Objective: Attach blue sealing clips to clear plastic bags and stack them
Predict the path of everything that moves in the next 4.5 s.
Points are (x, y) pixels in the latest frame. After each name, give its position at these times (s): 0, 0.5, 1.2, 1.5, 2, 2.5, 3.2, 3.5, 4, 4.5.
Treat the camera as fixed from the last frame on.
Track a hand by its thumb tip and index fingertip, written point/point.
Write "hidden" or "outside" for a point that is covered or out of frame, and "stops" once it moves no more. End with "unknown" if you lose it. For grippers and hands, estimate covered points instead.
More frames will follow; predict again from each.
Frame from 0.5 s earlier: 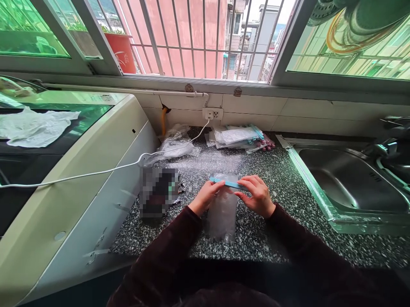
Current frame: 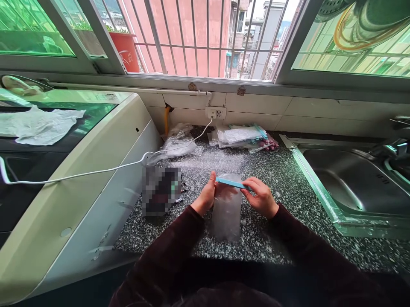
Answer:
blue sealing clip: (233, 183) (233, 183) (232, 183) (233, 182) (237, 181) (243, 183) (250, 183) (254, 181) (257, 177) (257, 176)
clear plastic bag: (227, 211) (226, 210) (226, 210) (226, 210) (226, 209) (226, 207) (226, 206) (225, 205) (223, 202) (222, 201)
left hand: (214, 169)/(237, 185) (217, 170)/(233, 181) (217, 171)/(232, 184) (217, 170)/(230, 181) (216, 171)/(231, 177) (215, 172)/(230, 175) (212, 171)/(226, 176) (210, 171)/(224, 175) (207, 171)/(222, 170) (206, 167)/(221, 168)
right hand: (242, 188)/(240, 186) (242, 188)/(239, 185) (243, 188)/(239, 185) (244, 187)/(241, 184) (249, 185)/(246, 182) (258, 182)/(255, 180) (266, 179)/(262, 176) (268, 178)/(265, 175) (270, 177)/(267, 173) (271, 176)/(268, 173)

